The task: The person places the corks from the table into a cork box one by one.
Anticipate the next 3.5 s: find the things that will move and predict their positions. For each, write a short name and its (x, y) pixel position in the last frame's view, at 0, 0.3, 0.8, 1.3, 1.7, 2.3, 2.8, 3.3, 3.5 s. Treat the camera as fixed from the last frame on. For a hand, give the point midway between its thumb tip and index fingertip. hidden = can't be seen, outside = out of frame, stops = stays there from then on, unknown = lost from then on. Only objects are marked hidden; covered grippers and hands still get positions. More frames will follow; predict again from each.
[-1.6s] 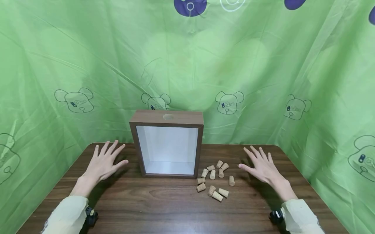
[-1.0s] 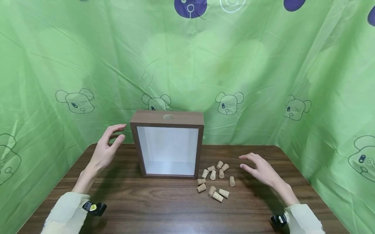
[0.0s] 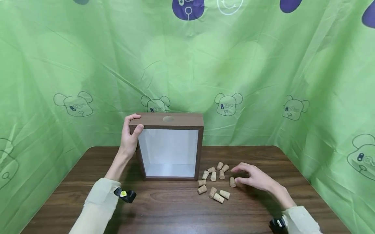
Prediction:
tan wine cork: (233, 182) (232, 182) (231, 181) (228, 167) (225, 152) (221, 134) (212, 117) (189, 111) (180, 110)
right hand: (234, 176) (233, 181) (231, 182) (230, 168) (228, 154) (224, 136) (216, 119) (190, 111) (181, 110)

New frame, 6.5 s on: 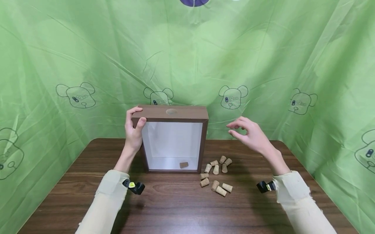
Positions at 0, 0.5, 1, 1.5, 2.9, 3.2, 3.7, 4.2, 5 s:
tan wine cork: (228, 162) (228, 162) (228, 162) (228, 162) (233, 153) (232, 147) (231, 134) (228, 121) (206, 104)
right hand: (229, 130) (230, 140) (229, 151) (229, 158) (235, 153) (235, 148) (235, 134) (233, 122) (211, 106)

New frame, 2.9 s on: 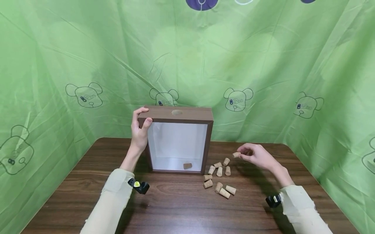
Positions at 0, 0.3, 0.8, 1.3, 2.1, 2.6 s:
tan wine cork: (237, 155) (237, 149) (236, 136) (233, 123) (212, 106) (191, 103)
right hand: (239, 155) (240, 150) (239, 136) (238, 124) (217, 108) (195, 104)

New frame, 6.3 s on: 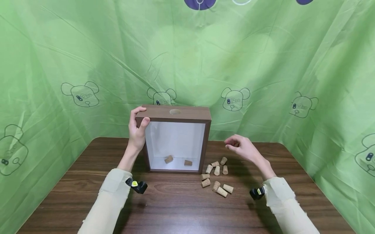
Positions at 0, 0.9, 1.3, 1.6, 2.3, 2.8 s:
tan wine cork: (223, 161) (223, 161) (223, 161) (222, 161) (224, 153) (226, 137)
right hand: (226, 146) (225, 158) (224, 160) (225, 160) (227, 154) (228, 138)

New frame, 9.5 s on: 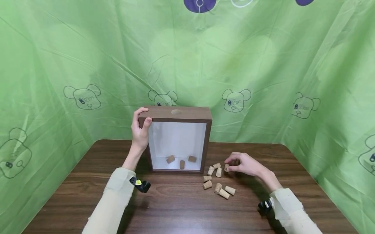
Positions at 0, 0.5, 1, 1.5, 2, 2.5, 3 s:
tan wine cork: (227, 168) (226, 154) (226, 139) (225, 124) (217, 112) (201, 106) (183, 106)
right hand: (225, 167) (226, 154) (226, 139) (228, 124) (218, 113) (202, 106) (183, 106)

